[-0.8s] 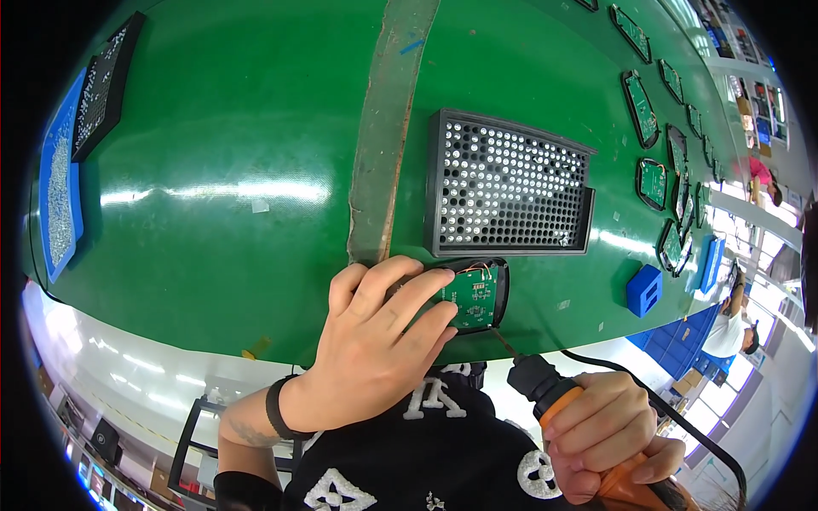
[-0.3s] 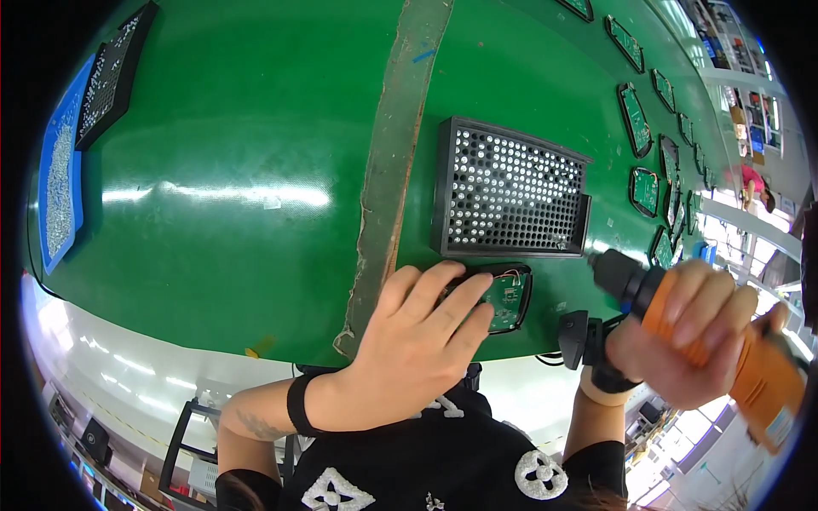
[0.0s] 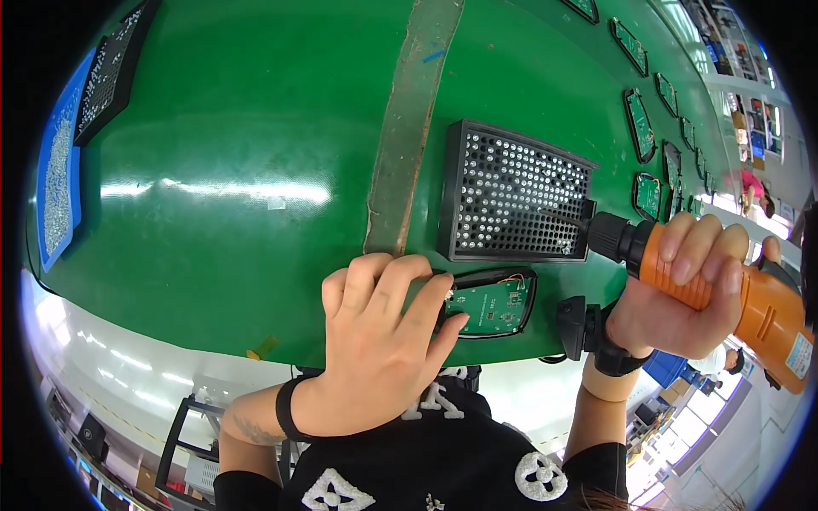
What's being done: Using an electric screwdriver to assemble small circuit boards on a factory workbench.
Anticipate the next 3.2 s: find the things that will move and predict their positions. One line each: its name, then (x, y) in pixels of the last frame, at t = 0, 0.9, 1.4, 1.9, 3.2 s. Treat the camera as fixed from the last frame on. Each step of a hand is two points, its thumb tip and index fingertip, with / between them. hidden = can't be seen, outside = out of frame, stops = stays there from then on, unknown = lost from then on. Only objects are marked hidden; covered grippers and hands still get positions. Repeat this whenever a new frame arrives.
orange electric screwdriver: (700, 281) (621, 419) (584, 409) (585, 405) (610, 396)
right hand: (732, 273)/(774, 234) (646, 478)/(725, 439) (580, 493)/(699, 433) (582, 484)/(696, 433) unknown

